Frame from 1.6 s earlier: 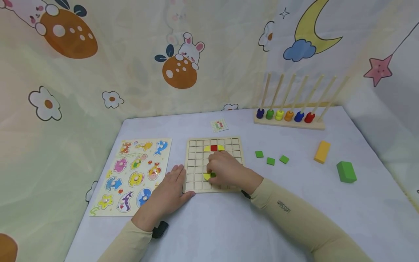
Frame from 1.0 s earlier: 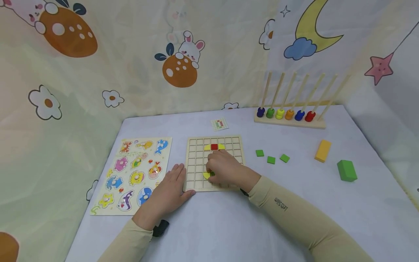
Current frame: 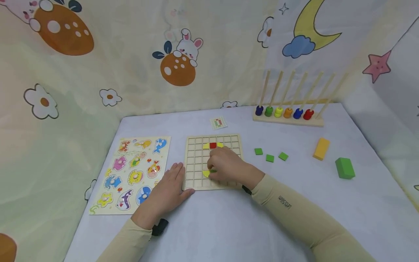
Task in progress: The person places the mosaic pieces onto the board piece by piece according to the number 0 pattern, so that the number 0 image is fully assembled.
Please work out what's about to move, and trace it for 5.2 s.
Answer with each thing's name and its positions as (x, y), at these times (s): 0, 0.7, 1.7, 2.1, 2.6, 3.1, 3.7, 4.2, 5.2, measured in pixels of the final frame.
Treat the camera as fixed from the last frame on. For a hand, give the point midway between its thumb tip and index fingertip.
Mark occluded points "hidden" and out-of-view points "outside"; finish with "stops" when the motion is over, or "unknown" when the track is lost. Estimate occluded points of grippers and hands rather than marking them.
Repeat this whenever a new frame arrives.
green square mosaic tile: (270, 158) (270, 158) (270, 158) (270, 157) (268, 157) (256, 155) (236, 152) (221, 151) (206, 152)
right hand: (212, 174) (239, 157) (272, 158) (274, 160) (274, 160) (261, 158) (240, 155) (224, 154) (211, 154)

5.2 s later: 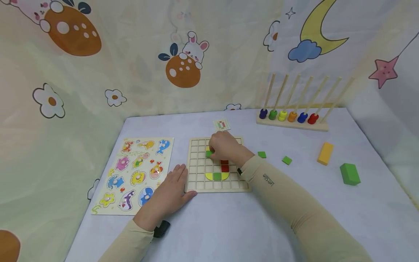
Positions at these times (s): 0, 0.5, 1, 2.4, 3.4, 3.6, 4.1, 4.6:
green square mosaic tile: (262, 154) (262, 154) (262, 154) (262, 154) (262, 155) (261, 154) (254, 154) (238, 153)
right hand: (214, 156) (213, 157) (213, 155) (270, 154) (267, 157) (266, 156) (259, 155) (242, 155)

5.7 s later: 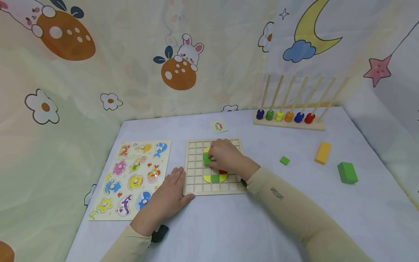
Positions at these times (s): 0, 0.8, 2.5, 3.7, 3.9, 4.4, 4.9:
green square mosaic tile: (285, 160) (285, 160) (285, 160) (281, 159) (278, 159) (267, 157) (251, 157)
right hand: (211, 164) (210, 166) (275, 152) (284, 162) (282, 162) (272, 160) (254, 159)

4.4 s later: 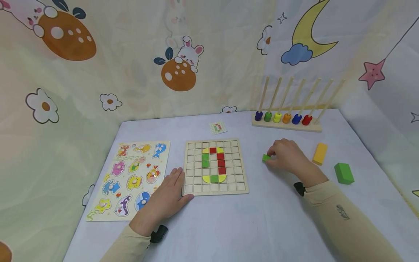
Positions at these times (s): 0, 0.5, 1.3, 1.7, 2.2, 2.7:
green square mosaic tile: (266, 158) (249, 157) (219, 162) (209, 166) (205, 170) hidden
right hand: (270, 161) (253, 160) (221, 165) (212, 169) (209, 173) unknown

